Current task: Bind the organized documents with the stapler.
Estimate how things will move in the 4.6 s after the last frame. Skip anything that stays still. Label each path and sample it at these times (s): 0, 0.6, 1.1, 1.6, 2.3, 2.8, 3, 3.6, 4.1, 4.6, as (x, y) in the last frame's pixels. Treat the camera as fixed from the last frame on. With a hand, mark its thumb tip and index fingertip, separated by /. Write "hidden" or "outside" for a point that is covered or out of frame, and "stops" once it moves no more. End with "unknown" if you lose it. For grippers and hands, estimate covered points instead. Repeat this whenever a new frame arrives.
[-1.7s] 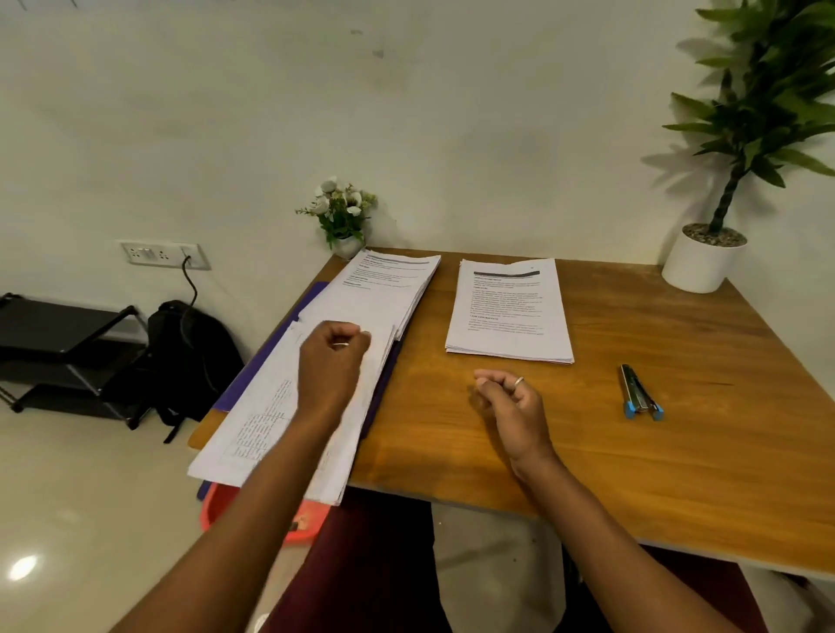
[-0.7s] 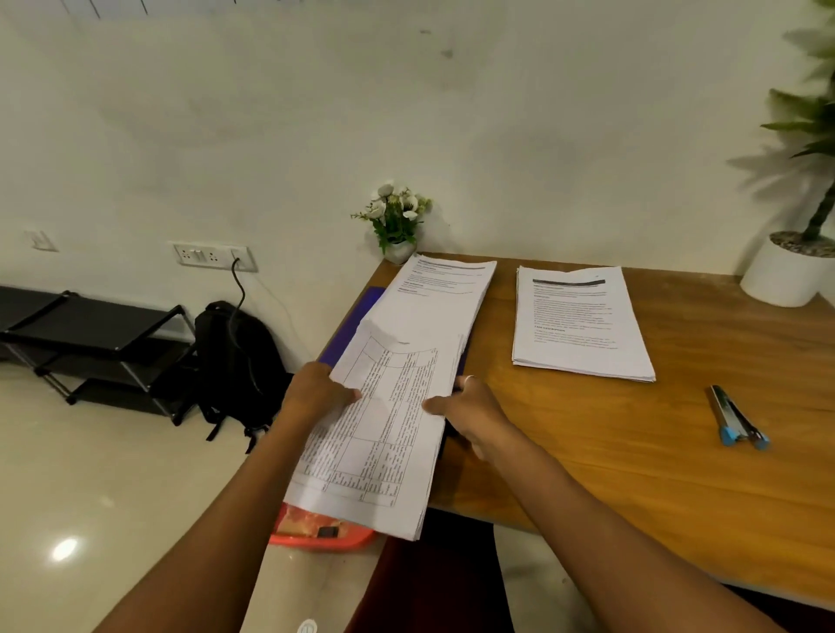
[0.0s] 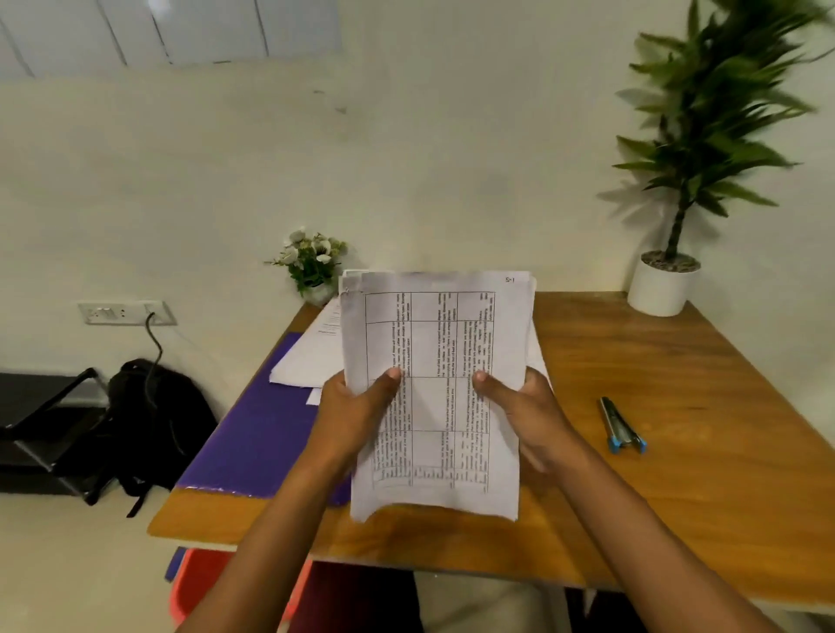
paper stack with printed table: (436, 392) (534, 358) (525, 364) (524, 342) (506, 359) (519, 368) (519, 397) (513, 396) (504, 361) (544, 336)
left hand: (399, 371)/(395, 363) (492, 377)/(485, 357) (486, 391)/(483, 374) (490, 358)/(479, 342) (435, 373)/(427, 356) (422, 361)/(428, 345) (429, 395)/(434, 378) (441, 419)/(439, 399) (437, 399)/(433, 383) (489, 416)/(477, 390)
right hand: (477, 377)/(471, 359) (564, 388)/(562, 380) (563, 398)/(560, 389) (567, 386)/(560, 380) (561, 397)/(560, 368) (589, 370)/(584, 348) (583, 399)/(582, 378) (577, 426)/(578, 407) (616, 382)/(595, 376) (547, 382)/(556, 353)

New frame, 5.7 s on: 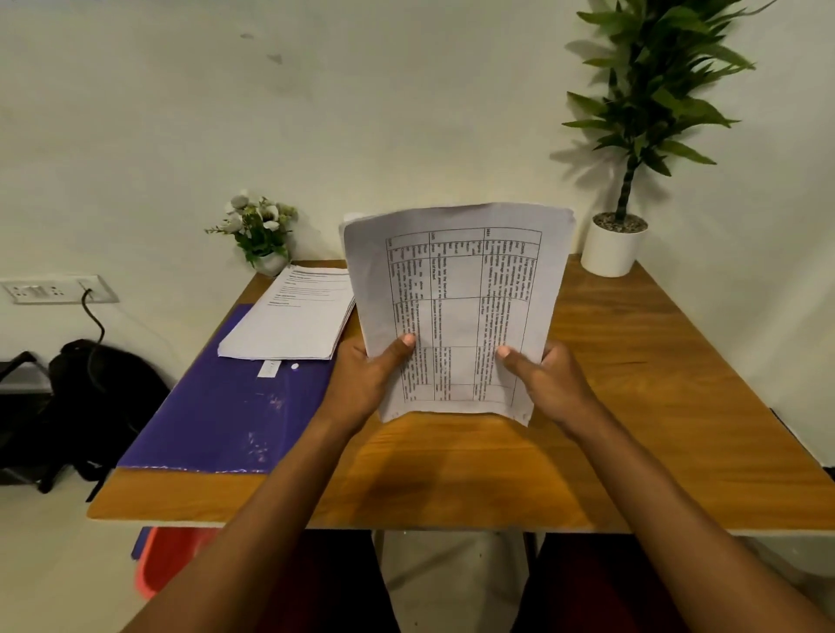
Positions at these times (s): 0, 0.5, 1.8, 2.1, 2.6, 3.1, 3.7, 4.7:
paper stack with printed table: (457, 316) (457, 332) (460, 337) (454, 348) (454, 365) (446, 336) (474, 303) (457, 331)
left hand: (409, 340)/(412, 328) (415, 369)/(412, 350) (351, 334)/(356, 314) (368, 353)/(374, 337) (379, 391)/(383, 374) (381, 380)/(380, 365) (426, 388)/(416, 365) (405, 347)/(412, 338)
right hand: (498, 344)/(498, 333) (496, 378)/(493, 362) (531, 354)/(529, 333) (525, 361)/(527, 347) (519, 385)/(518, 370) (536, 364)/(534, 349) (489, 346)/(496, 320) (495, 366)/(495, 352)

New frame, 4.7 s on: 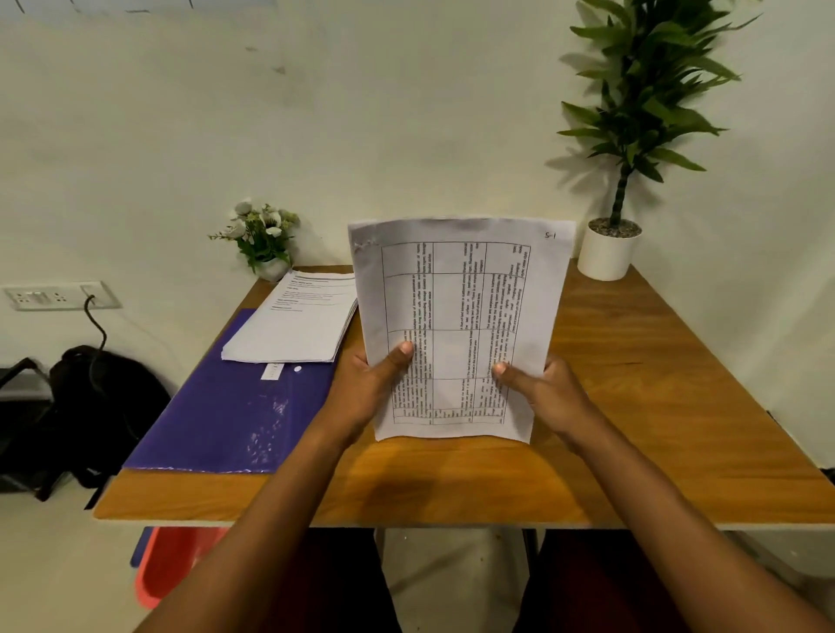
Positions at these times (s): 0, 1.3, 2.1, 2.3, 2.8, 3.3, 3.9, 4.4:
paper stack with printed table: (458, 332) (441, 473) (440, 464) stops
silver and blue stapler: hidden (561, 378) (464, 336) (464, 337) (460, 340) (467, 337) (462, 339) (449, 339)
left hand: (407, 347)/(413, 338) (420, 406)/(421, 410) stops
right hand: (495, 365)/(495, 352) (553, 386)/(571, 394) (448, 340)/(453, 330) (456, 343)/(452, 328) (452, 343)/(449, 328) (464, 338)/(463, 325) (460, 337)/(453, 328) (450, 338)/(440, 329)

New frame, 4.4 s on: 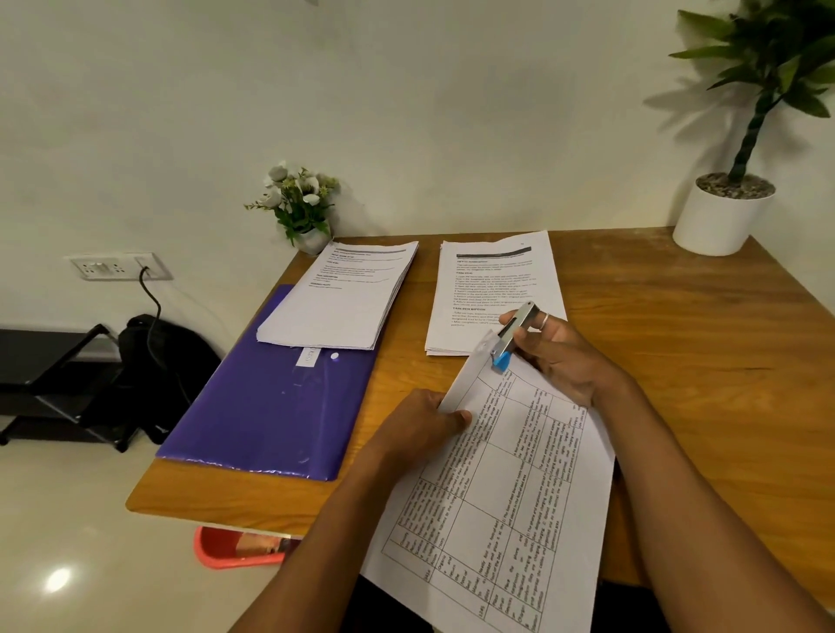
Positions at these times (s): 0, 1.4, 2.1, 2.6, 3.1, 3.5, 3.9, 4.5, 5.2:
paper stack with printed table: (497, 486) (494, 487) (495, 485) (499, 463) (500, 378) (508, 287) stops
silver and blue stapler: (513, 335) (553, 322) (630, 380) (639, 394) (649, 409) stops
left hand: (472, 409)/(467, 411) (471, 411)/(469, 417) (469, 406)/(473, 402) (454, 396)/(462, 392) (441, 339)/(444, 337) (439, 295)/(437, 280) (447, 305)/(438, 284) (336, 298)/(351, 293) (311, 317)/(284, 307)
right hand: (513, 331)/(500, 318) (560, 314)/(553, 302) (625, 379)/(636, 368) (608, 383)/(605, 357) (563, 386)/(559, 351) (561, 288)/(563, 264) (544, 301)/(575, 264) (457, 302)/(454, 294) (372, 307)/(381, 306)

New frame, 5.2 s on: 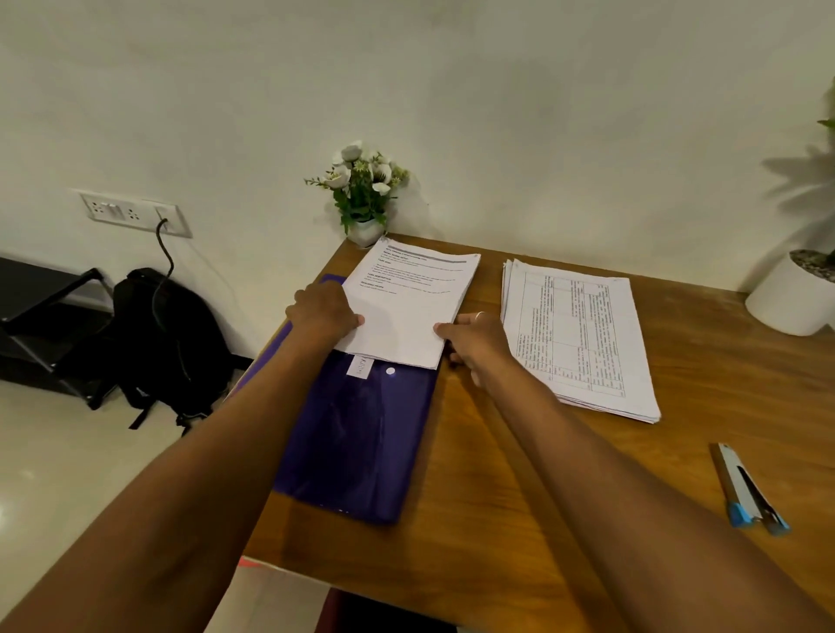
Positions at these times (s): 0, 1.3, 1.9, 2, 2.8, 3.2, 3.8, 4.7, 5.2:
paper stack with gray heading and half page of text: (404, 300) (520, 342) (703, 409) (718, 416) (682, 422) (667, 408) (664, 358) (698, 417) (644, 439)
left hand: (362, 318)/(332, 301) (450, 391)/(441, 363) (615, 381)/(607, 358) (627, 382)/(608, 353) (599, 444)/(600, 427) (580, 463)/(585, 444) (619, 452)/(593, 407) (540, 375)/(541, 360) (524, 418)/(520, 403)
right hand: (438, 323)/(446, 323) (562, 357)/(560, 324) (751, 425)/(771, 394) (776, 414)/(782, 392) (706, 472)/(699, 447) (692, 483)/(690, 464) (704, 487)/(720, 430) (795, 448)/outside (727, 464)/(729, 453)

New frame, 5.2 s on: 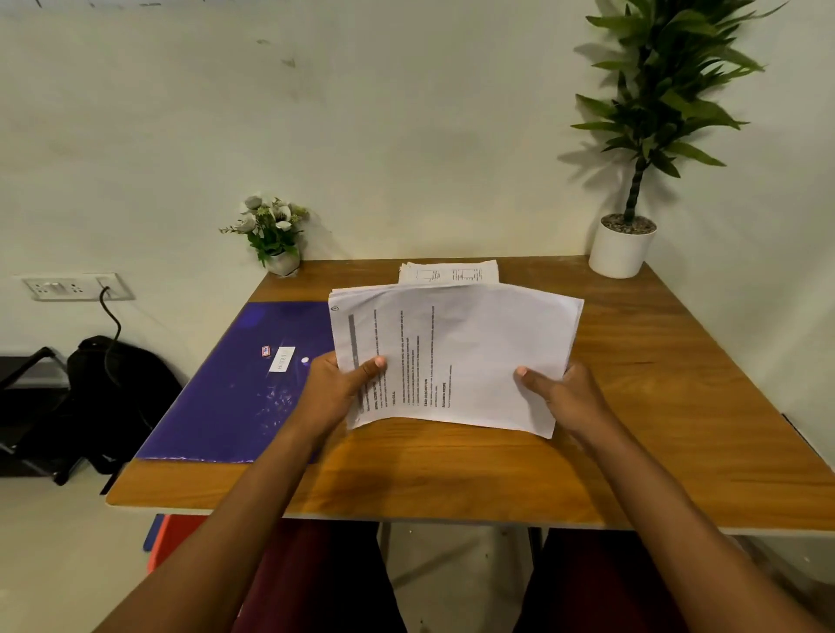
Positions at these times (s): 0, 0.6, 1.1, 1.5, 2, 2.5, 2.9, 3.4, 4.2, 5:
paper stack with gray heading and half page of text: (454, 355) (453, 346) (448, 325) (453, 310) (482, 304) (459, 307) (456, 327) (450, 314) (421, 277) (448, 353)
left hand: (378, 361)/(380, 354) (375, 381)/(377, 374) (369, 365)/(377, 359) (402, 378)/(396, 362) (379, 342)/(318, 306) (409, 311)/(414, 315) (414, 343)/(408, 335) (404, 355)/(402, 345) (427, 361)/(420, 342) (365, 342)/(367, 324)
right hand: (517, 362)/(524, 357) (518, 377)/(527, 367) (520, 359)/(529, 351) (499, 355)/(493, 345) (508, 337)/(509, 317) (500, 319)/(499, 314) (495, 348)/(495, 349) (496, 360)/(493, 354) (474, 371)/(488, 337) (526, 355)/(529, 334)

